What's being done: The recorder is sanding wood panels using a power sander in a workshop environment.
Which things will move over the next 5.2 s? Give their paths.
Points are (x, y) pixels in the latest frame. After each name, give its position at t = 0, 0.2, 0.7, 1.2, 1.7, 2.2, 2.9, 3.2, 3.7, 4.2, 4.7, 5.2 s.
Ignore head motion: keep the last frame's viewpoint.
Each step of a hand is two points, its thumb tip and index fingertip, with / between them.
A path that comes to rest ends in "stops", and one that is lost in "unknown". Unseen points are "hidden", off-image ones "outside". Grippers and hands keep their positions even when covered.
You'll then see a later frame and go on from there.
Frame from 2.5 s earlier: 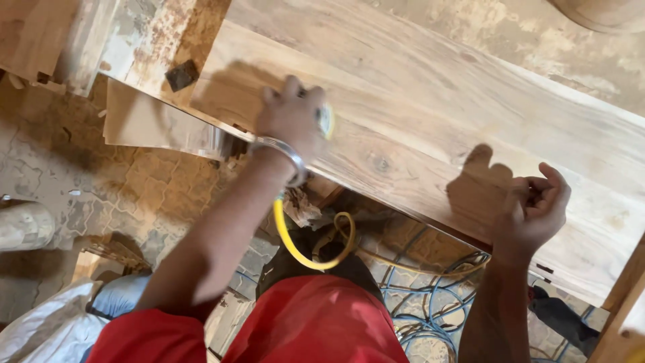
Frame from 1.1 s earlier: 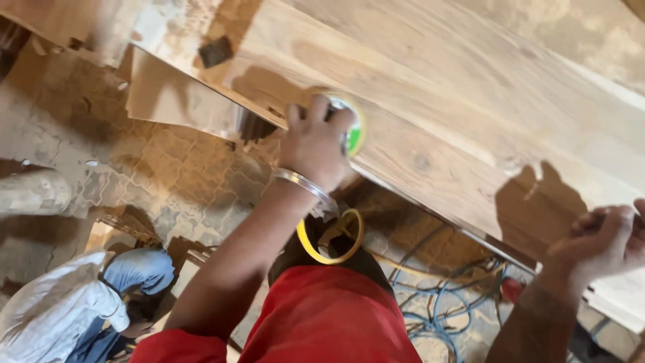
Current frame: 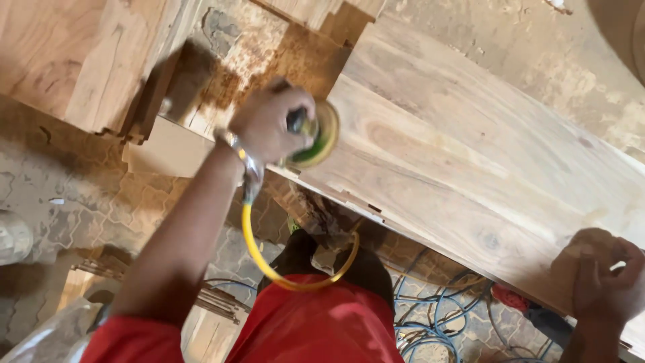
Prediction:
pneumatic disc sander with yellow hose: (306, 129) (323, 95) (321, 85) (323, 88) (294, 127) (300, 125) (355, 34) (456, 68) (381, 31) (436, 100) (315, 80) (374, 123)
long pale notched wood panel: (499, 176) (499, 176) (499, 176) (511, 188) (504, 186) (501, 193) (464, 202) stops
left hand: (310, 149)/(309, 122) (327, 111)/(323, 82) (326, 97)/(324, 71) (333, 93)/(327, 72) (298, 134)/(296, 115) (302, 138)/(298, 117) (363, 46)/(367, 15) (465, 77)/(480, 61) (387, 53)/(401, 25) (436, 113)/(461, 91) (281, 153)/(267, 134) (313, 211)/(306, 212)
right hand: (587, 257)/(616, 255) (581, 265)/(605, 263) (503, 177)/(552, 158) (459, 121)/(497, 92) (459, 121)/(503, 96) (459, 121)/(502, 94) (512, 101)/(562, 79) (587, 103)/(644, 100) (623, 116)/outside (487, 133)/(525, 122) (312, 66)/(338, 40) (367, 133)/(377, 111)

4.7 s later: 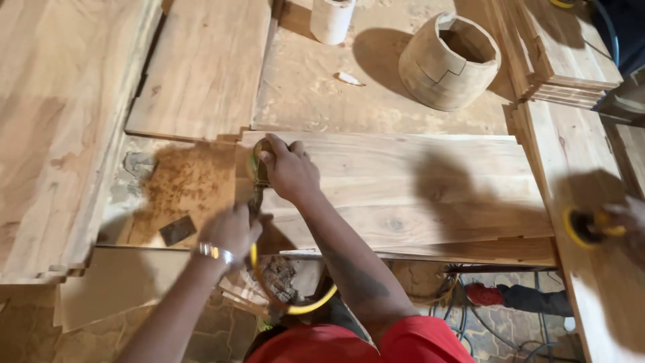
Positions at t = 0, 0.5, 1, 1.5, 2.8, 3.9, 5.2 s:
pneumatic disc sander with yellow hose: (265, 161) (315, 171) (391, 147) (372, 134) (391, 122) (357, 130) (424, 143)
left hand: (262, 222)/(244, 215) (305, 255)/(299, 261) (326, 174)/(310, 145) (320, 151)/(294, 125) (454, 115)/(397, 60) (394, 252)/(372, 198) (371, 243)/(381, 196)
right hand: (261, 152)/(269, 133) (314, 179)/(312, 164) (385, 152)/(395, 124) (374, 133)/(377, 117) (375, 130)/(373, 112) (355, 123)/(359, 105) (424, 134)/(423, 130)

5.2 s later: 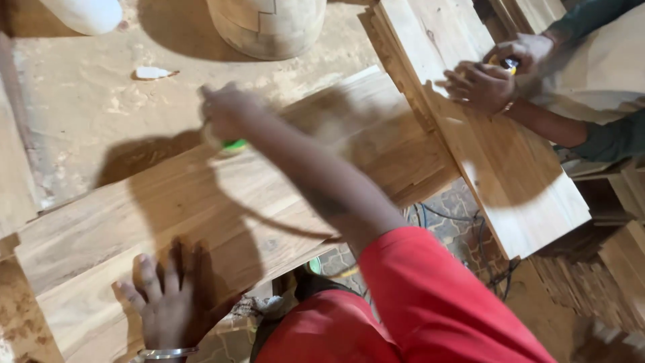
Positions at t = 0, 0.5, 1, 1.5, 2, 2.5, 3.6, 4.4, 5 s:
pneumatic disc sander with yellow hose: (224, 135) (378, 91) (428, 168) (469, 175) (440, 104) (431, 126) (471, 167) (481, 186) (462, 195)
long pale notched wood panel: (237, 207) (237, 207) (232, 203) (268, 186) (315, 163) (323, 160) (319, 166) (313, 177) (337, 186)
left hand: (224, 294)/(197, 248) (223, 305)/(186, 248) (124, 188)/(65, 170) unknown
right hand: (212, 129)/(215, 120) (378, 97)/(385, 61) (430, 186)/(435, 151) (470, 190)/(475, 155) (435, 122)/(443, 86) (434, 148)/(438, 117) (478, 183)/(467, 152) (489, 205)/(482, 170) (468, 207)/(462, 179)

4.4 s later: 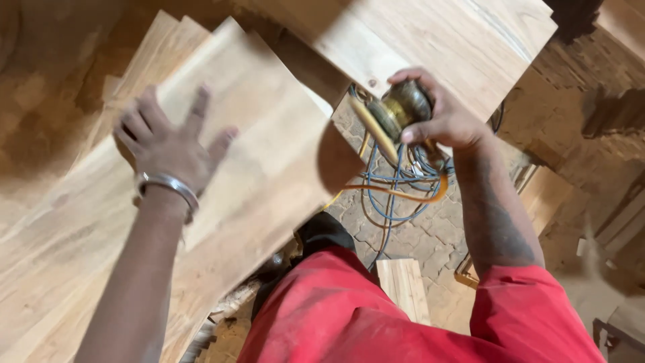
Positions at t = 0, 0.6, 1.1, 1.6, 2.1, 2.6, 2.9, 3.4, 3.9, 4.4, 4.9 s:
pneumatic disc sander with yellow hose: (393, 113) (371, 134) (384, 151) (403, 195) (410, 220) (400, 211) (373, 223) (398, 213) (381, 236) (377, 202) (316, 174)
long pale notched wood panel: (141, 232) (154, 255) (169, 238) (177, 234) (167, 244) (166, 223) (168, 225) (189, 215) (182, 219) (153, 216) (184, 173)
left hand: (235, 133)/(207, 92) (277, 170)/(258, 126) (285, 172)/(262, 125) (292, 157)/(257, 113) (285, 159)/(253, 117) (277, 140)/(217, 97) (277, 135)/(218, 95) (282, 138)/(228, 98) (285, 142)/(228, 96) (258, 179)/(230, 134) (121, 242)/(76, 210)
right hand: (405, 142)/(392, 82) (378, 156)/(372, 103) (389, 170)/(384, 120) (407, 209)/(395, 163) (405, 249)/(415, 203) (376, 234)/(406, 221) (364, 235)/(385, 233) (377, 227)/(418, 223) (362, 249)/(411, 243) (367, 224)/(387, 187) (317, 197)/(313, 149)

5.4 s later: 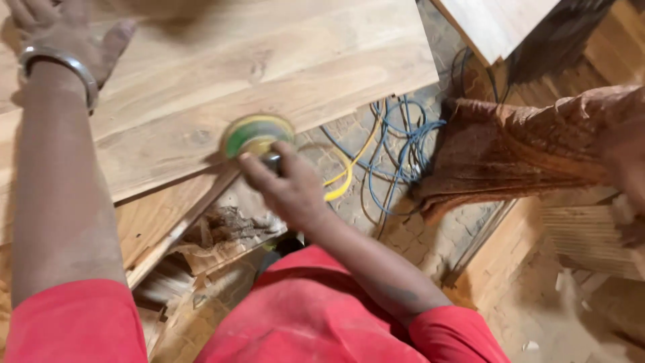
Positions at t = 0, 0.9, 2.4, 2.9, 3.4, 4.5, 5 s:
pneumatic disc sander with yellow hose: (260, 148) (377, 113) (309, 151) (287, 196) (215, 218) (303, 146) (284, 193)
long pale notched wood panel: (171, 76) (221, 89) (177, 99) (158, 104) (142, 108) (175, 106) (194, 120)
left hand: (134, 33)/outside (169, 105)/(102, 68) (182, 58)/(139, 72) unknown
right hand: (252, 167)/(251, 148) (368, 133)/(394, 92) (292, 168)/(329, 159) (263, 209)/(291, 209) (234, 227)/(224, 220) (302, 160)/(320, 149) (290, 218)/(297, 203)

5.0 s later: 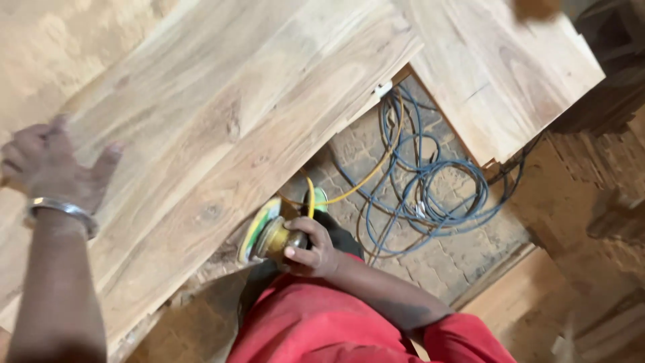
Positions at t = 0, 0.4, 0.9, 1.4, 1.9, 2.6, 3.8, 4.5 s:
pneumatic disc sander with yellow hose: (274, 236) (311, 223) (333, 199) (311, 216) (314, 177) (295, 208) (205, 295) hidden
long pale notched wood panel: (181, 156) (213, 159) (239, 133) (217, 138) (177, 171) (168, 239) (174, 261) (174, 261)
left hand: (126, 150)/(58, 116) (190, 118)/(126, 89) (245, 76)/(158, 38) (228, 82)/(143, 45) (206, 139)/(175, 99) (164, 215)/(131, 188) outside/(151, 340) (336, 141)/(347, 132)
right hand: (279, 261)/(288, 252) (305, 237)/(322, 236) (311, 211)/(358, 202) (315, 223)/(324, 222) (322, 201)/(315, 180) (305, 221)/(293, 211) (233, 295)/(190, 303) unknown

